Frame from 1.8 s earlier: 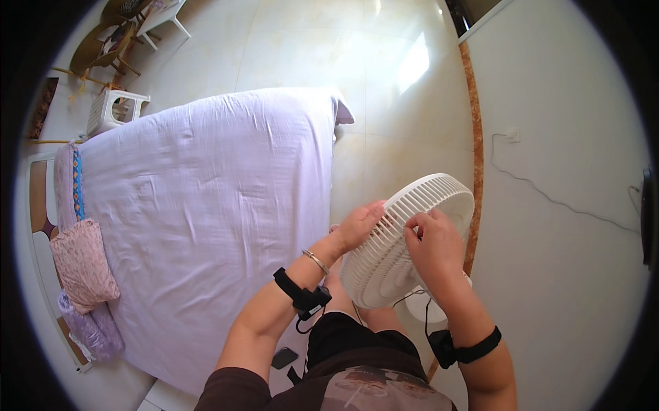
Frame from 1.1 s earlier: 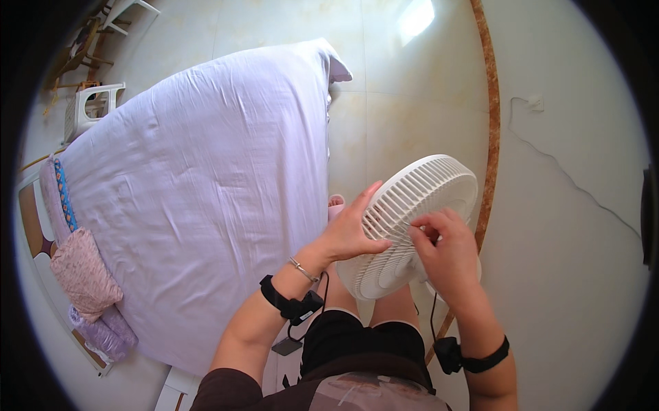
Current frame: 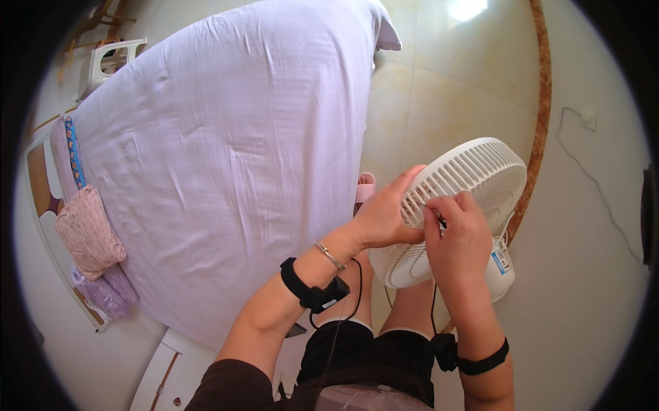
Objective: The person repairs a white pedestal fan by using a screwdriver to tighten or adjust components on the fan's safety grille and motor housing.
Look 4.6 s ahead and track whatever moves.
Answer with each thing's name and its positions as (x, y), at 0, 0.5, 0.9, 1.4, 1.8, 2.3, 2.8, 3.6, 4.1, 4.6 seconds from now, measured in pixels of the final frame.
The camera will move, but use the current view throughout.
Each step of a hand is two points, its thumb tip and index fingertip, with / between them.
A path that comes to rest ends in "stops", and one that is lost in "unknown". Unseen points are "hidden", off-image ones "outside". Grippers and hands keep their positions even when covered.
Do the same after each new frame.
white pedestal fan: (463, 190) (472, 170) (448, 246) (457, 233) (449, 207) (444, 201) (430, 200) (431, 201) (424, 203) (418, 206)
small black screwdriver: (440, 219) (441, 200) (447, 205) (454, 210) (460, 214) (440, 226) (445, 229) (502, 230) (498, 233) (493, 236)
left hand: (423, 235)/(419, 166) (438, 231)/(423, 166) (451, 224)/(432, 159) (451, 228)/(431, 161) (436, 231)/(419, 164) (418, 226)/(404, 165) (401, 219)/(388, 166) (398, 215)/(388, 161) (364, 174)/(380, 185) (359, 179)/(375, 184)
right hand: (422, 209)/(425, 208) (431, 190)/(434, 195) (439, 179)/(442, 184) (445, 198)/(454, 201) (451, 216)/(455, 211) (434, 230)/(433, 223) (442, 236)/(440, 222) (468, 252)/(491, 220) (465, 247)/(488, 221) (460, 255)/(485, 228)

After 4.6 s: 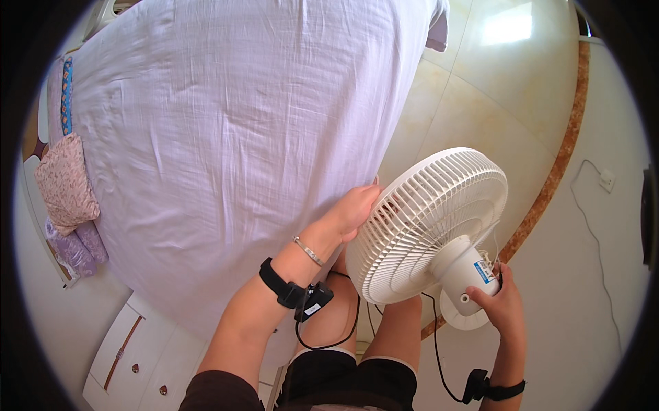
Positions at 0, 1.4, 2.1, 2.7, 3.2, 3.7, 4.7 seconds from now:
white pedestal fan: (432, 228) (418, 252) (418, 251) (431, 229) (456, 218) (559, 335) (432, 391)
small black screwdriver: (499, 277) (484, 302) (489, 302) (506, 279) (533, 266) hidden hidden
left hand: (376, 184)/(392, 193) (374, 187)/(398, 208) (376, 198)/(395, 222) (371, 215)/(389, 225) (409, 269)/(402, 203) outside/(555, 410) (454, 355)/(469, 332)
right hand: (463, 290)/(491, 265) (449, 319)/(472, 292) (454, 322)/(476, 293) (472, 294)/(491, 269) (506, 279)/(516, 261) (541, 346)/(547, 339) (452, 333)/(454, 328)

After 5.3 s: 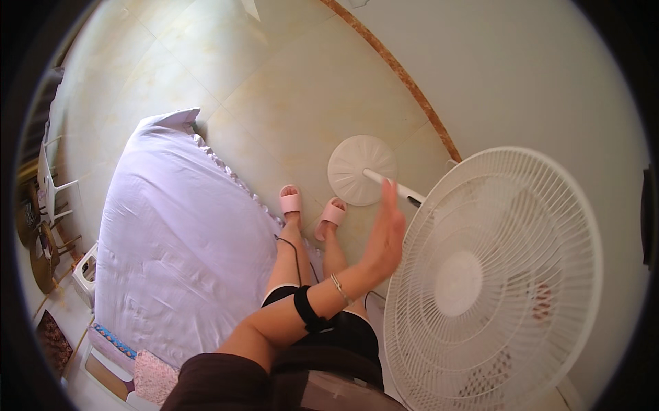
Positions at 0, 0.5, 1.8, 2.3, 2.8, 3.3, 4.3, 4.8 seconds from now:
white pedestal fan: (479, 277) (499, 280) (534, 214) (539, 249) (487, 178) (459, 171) (526, 207) (420, 127)
left hand: (388, 202)/(371, 174) (428, 193)/(426, 164) (281, 177)/(282, 174) (302, 199)/(303, 197) (330, 194)/(328, 194) (334, 204)/(333, 206) (303, 170)/(301, 175) (283, 121)/(294, 126)
right hand: (367, 205)/(368, 203) (352, 206)/(353, 205) (351, 207)/(349, 207) (352, 233)/(349, 232) (356, 239)/(354, 239) (354, 247)/(352, 248) (569, 205)/(555, 201) (497, 146)/(483, 141)

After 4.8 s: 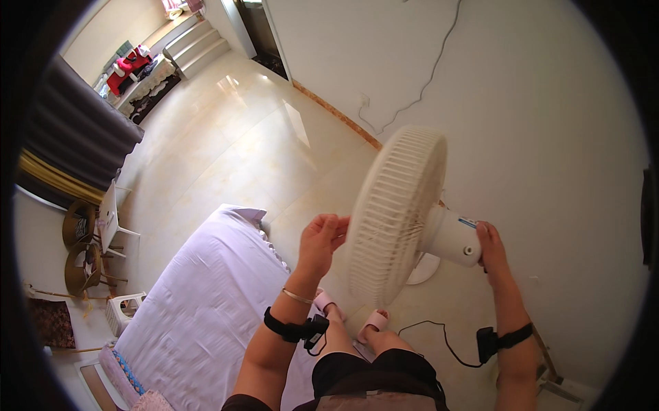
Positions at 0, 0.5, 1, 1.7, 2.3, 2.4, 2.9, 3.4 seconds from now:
white pedestal fan: (407, 218) (322, 202) (309, 199) (306, 202) (302, 197) (305, 193) (310, 189) (310, 188)
small black screwdriver: hidden (418, 221) hidden hidden hidden hidden hidden (377, 209)
left hand: (327, 219)/(333, 223) (258, 214)/(265, 210) (249, 207)/(259, 208) (261, 204)/(268, 210) (262, 202)/(265, 207) (267, 200)/(270, 206) (272, 189)/(270, 196) (284, 190)/(283, 193)
right hand: (474, 218)/(469, 221) (399, 197)/(395, 200) (374, 227)/(370, 213) (365, 246)/(368, 232) (339, 233)/(345, 224) (338, 231)/(344, 223) (351, 224)/(357, 217) (365, 217)/(374, 211)

